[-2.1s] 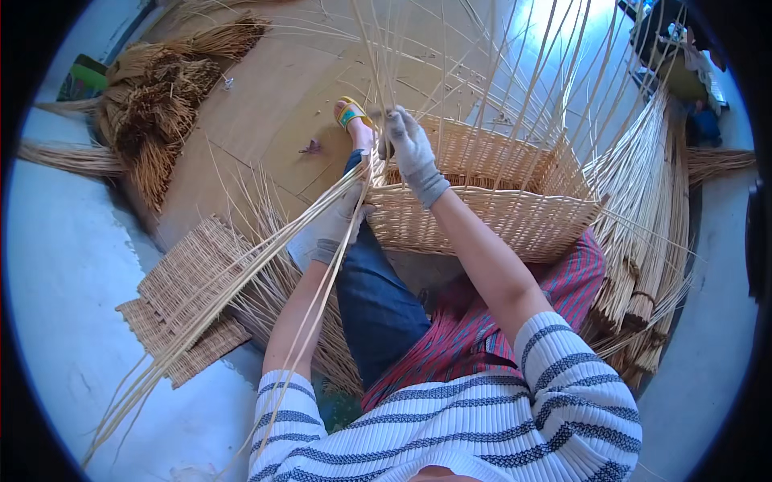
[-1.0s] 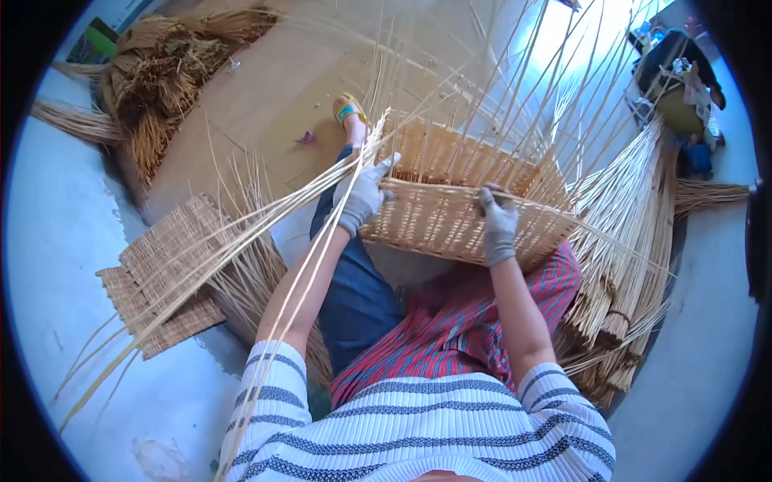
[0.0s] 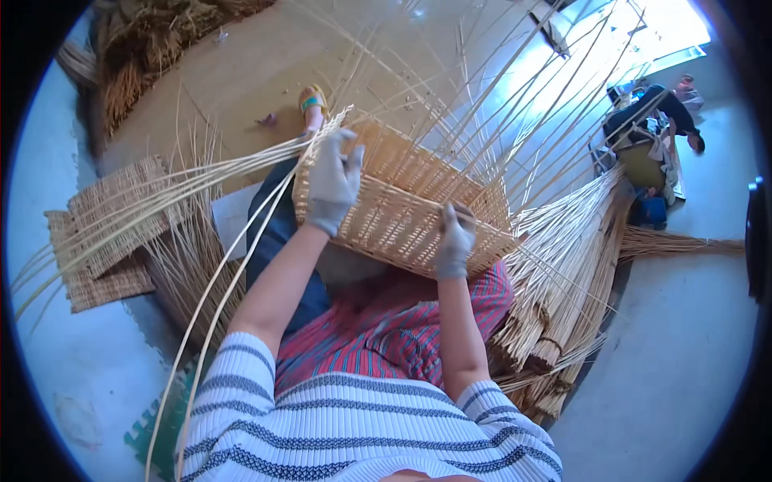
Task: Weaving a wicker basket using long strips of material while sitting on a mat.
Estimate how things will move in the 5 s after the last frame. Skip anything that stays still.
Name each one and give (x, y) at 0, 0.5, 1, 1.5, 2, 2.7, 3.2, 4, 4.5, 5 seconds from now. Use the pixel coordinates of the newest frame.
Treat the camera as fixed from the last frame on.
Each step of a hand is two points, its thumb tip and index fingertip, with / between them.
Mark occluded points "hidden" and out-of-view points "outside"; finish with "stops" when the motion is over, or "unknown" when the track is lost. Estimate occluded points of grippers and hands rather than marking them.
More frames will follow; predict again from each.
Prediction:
rectangular wicker basket: (405, 199) (409, 194) (418, 203) (422, 205) (416, 202) (387, 198) (396, 186) (393, 185) (400, 188) (400, 185)
left hand: (364, 150)/(350, 139) (408, 192)/(395, 191) (442, 189)/(438, 178) (448, 196)/(444, 181) (488, 226)/(480, 221) (267, 177)/(267, 174) (301, 159)/(310, 144) (285, 190)/(295, 170) (266, 181)/(274, 168) (340, 171)/(313, 140)
right hand: (450, 207)/(452, 209) (473, 193)/(486, 181) (491, 240)/(494, 239) (502, 253)/(501, 247) (552, 254)/(551, 247) (304, 277)/(295, 265) (257, 187)/(263, 179) (247, 319)/(254, 290) (442, 179)/(418, 182) (428, 187)/(428, 184)

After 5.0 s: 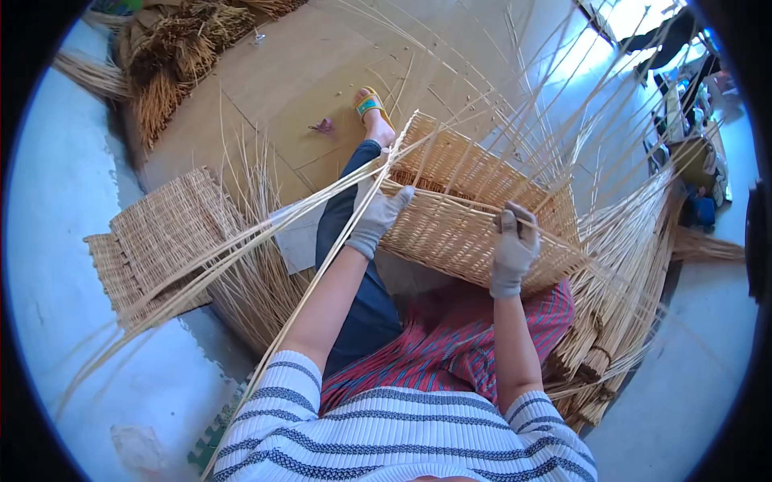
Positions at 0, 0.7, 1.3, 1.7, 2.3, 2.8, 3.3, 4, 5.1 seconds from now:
rectangular wicker basket: (476, 205) (479, 214) (484, 215) (481, 215) (475, 214) (484, 220) (483, 220) (470, 208) (487, 217)
left hand: (414, 192)/(382, 156) (396, 188)/(365, 167) (455, 201)/(438, 200) (503, 211)/(483, 217) (536, 229)/(525, 222) (536, 229)/(533, 231) (551, 227)/(536, 231) (561, 276)/(581, 259) (374, 206)/(369, 172)
right hand: (507, 211)/(507, 207) (517, 233)/(515, 229) (537, 199)/(551, 182) (556, 182)/(583, 165) (585, 206)/(607, 184) (551, 232)/(580, 205) (592, 282)/(589, 279) (591, 263)/(595, 248) (411, 118)/(418, 116)

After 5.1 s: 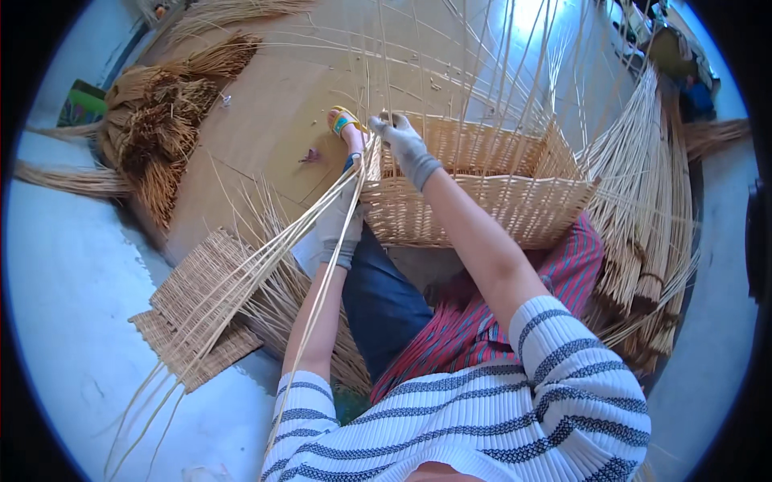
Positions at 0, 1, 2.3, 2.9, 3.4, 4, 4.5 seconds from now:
left hand: (370, 209)/(354, 181) (363, 205)/(357, 179) (406, 178)/(398, 167) (419, 168)/(404, 165) (448, 165)/(437, 160) (503, 200)/(517, 171) (545, 203)/(565, 172)
right hand: (371, 120)/(380, 115) (363, 141)/(395, 101) (480, 157)/(484, 148) (508, 192)/(505, 185) (532, 181)/(536, 175) (544, 156)/(553, 137) (589, 147)/(606, 123)

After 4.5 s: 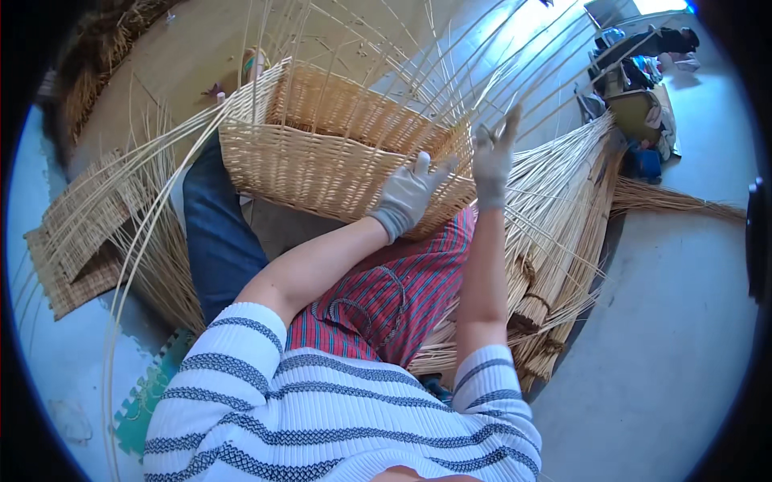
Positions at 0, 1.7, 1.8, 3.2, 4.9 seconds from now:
rectangular wicker basket: (347, 147) (310, 135) (312, 134) (340, 144) (385, 157)
left hand: (422, 188)/(454, 161) (250, 109)/(247, 99) (250, 109)/(248, 99) (336, 166)/(366, 135) (449, 179)/(456, 167)
right hand: (492, 142)/(520, 124) (346, 113)/(354, 105) (326, 91)/(336, 77) (407, 109)/(433, 83) (473, 185)/(517, 164)

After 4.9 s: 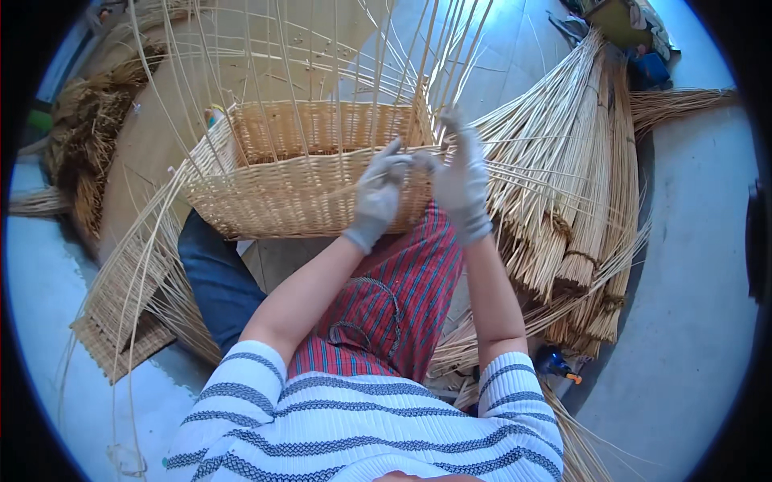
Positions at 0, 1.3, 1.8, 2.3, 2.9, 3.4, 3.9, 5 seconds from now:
red-handled pruning shears: hidden hidden hidden hidden hidden (471, 312) (538, 293) hidden
left hand: (390, 160)/(398, 144) (412, 168)/(408, 149) (334, 138)/(341, 144) (367, 140)/(348, 147) (387, 149)/(371, 152) (452, 192)/(450, 166) (461, 189)/(466, 162) (282, 243)/(269, 249)
right hand: (425, 156)/(464, 111) (485, 91)/(479, 93) (458, 302)/(460, 303) (387, 342)/(411, 337) (395, 335)/(395, 333) (469, 325)/(478, 306) (507, 286)/(525, 271) (477, 250)/(478, 241)

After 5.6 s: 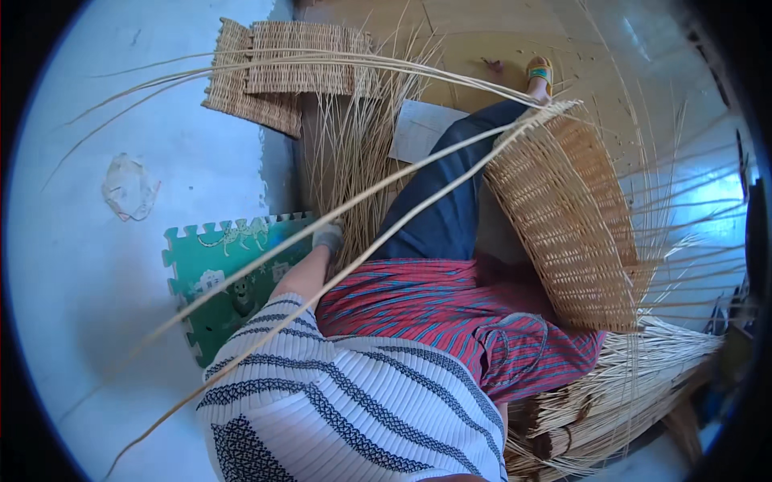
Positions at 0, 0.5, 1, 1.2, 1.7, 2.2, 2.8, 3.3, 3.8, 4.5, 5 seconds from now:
long wicker strip: hidden hidden (392, 141) (407, 124) (485, 121) (580, 438) (648, 369) (635, 376) hidden hidden hidden
left hand: (339, 221)/(337, 222) (415, 206)/(415, 198) (391, 141)/(392, 134) (398, 146)/(403, 138) (463, 159)/(480, 155) (558, 409)/(559, 405) (612, 284)/(637, 268) (634, 303)/(628, 298) (632, 330)/(651, 317) (662, 293)/(663, 289) (541, 172)/(543, 162)
right hand: (527, 319)/(531, 312) (525, 336)/(528, 330) (522, 335)/(525, 329) (521, 331)/(525, 325) (546, 380)/(552, 379) (611, 472)/(618, 456) (646, 355)/(646, 352) (675, 331)/(679, 331) (663, 372)/(667, 366) (637, 313)/(653, 323) (658, 320)/(666, 329)

